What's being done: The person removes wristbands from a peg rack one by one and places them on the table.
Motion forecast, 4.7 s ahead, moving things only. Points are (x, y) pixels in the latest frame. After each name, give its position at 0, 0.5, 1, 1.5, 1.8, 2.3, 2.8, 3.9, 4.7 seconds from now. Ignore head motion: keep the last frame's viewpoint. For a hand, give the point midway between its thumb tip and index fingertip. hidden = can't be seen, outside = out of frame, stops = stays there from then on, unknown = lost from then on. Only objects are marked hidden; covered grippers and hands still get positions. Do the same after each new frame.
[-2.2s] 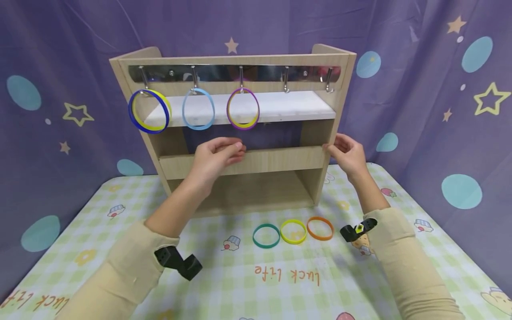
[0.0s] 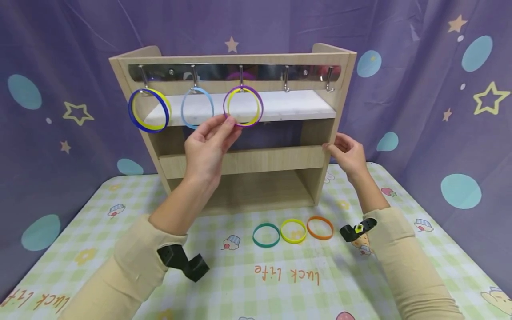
purple wristband: (243, 106) (245, 108) (252, 113) (258, 130) (259, 143) (257, 162) (259, 182) (245, 214) (239, 231)
left hand: (226, 117) (229, 121) (232, 123) (235, 131) (236, 140) (238, 158) (238, 178) (226, 209) (223, 229)

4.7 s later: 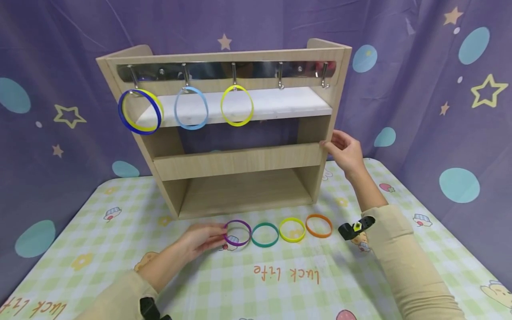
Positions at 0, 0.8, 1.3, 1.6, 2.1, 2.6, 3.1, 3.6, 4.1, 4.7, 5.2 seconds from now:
yellow wristband: (238, 106) (238, 106) (238, 106) (238, 106) (238, 106) (238, 106) (238, 106) (238, 106) (240, 105) (242, 100) (244, 123)
left hand: (221, 230) (219, 235) (219, 236) (219, 228) (224, 200) (226, 171) (227, 146) (223, 128) (227, 123) (228, 111) (225, 127)

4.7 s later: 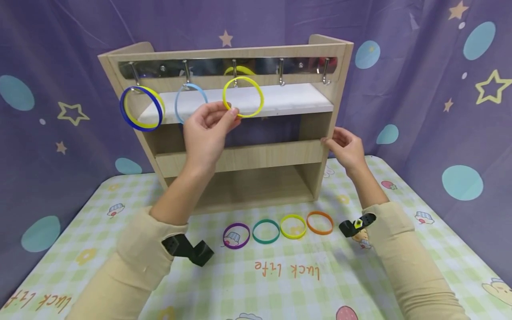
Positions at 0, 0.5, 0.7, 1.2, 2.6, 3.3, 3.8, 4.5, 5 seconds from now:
yellow wristband: (243, 97) (245, 120) (245, 140) (238, 167) (212, 213) (206, 234) (208, 237) stops
left hand: (229, 108) (226, 124) (225, 138) (220, 163) (194, 208) (189, 227) (192, 231) (190, 225) (189, 180)

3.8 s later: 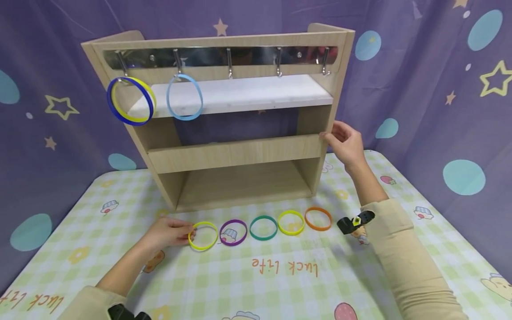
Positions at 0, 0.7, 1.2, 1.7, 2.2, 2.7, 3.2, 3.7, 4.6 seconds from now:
light blue wristband: (185, 97) (185, 97) (185, 97) (185, 97) (185, 97) (181, 95) (182, 88) (204, 119) (212, 168)
left hand: (187, 229) (185, 223) (183, 176) (185, 131) (183, 121) (175, 113) (170, 104) (183, 119) (191, 158)

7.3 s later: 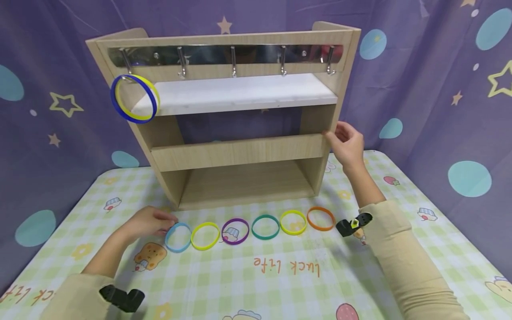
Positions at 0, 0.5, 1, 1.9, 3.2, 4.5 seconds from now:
dark blue wristband: (133, 99) (133, 99) (133, 99) (130, 96) (145, 111) (161, 194)
left hand: (168, 222) (161, 201) (151, 168) (129, 122) (122, 116) (145, 188)

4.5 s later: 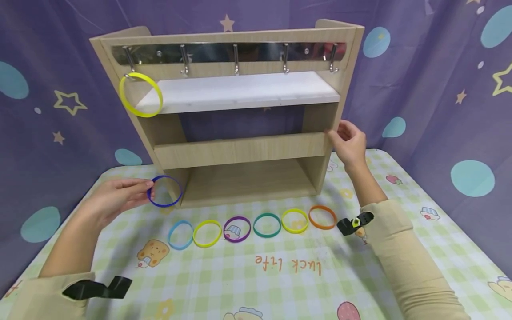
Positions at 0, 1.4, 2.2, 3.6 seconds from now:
dark blue wristband: (164, 191) (149, 237) stops
left hand: (148, 186) (138, 226) (144, 221) (136, 146)

